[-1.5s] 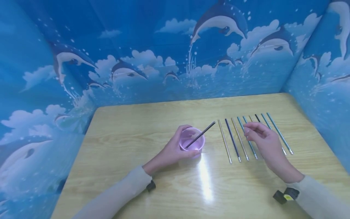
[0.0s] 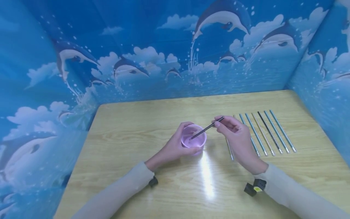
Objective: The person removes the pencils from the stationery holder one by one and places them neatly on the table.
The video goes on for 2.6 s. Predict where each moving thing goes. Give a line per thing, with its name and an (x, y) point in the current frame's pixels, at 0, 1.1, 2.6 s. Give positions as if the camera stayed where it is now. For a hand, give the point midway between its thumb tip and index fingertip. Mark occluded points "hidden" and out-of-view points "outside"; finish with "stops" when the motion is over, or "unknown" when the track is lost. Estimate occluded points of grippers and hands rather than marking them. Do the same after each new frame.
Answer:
black pencil: (207, 128) (256, 120) (293, 129)
right hand: (216, 121) (266, 105) (282, 111)

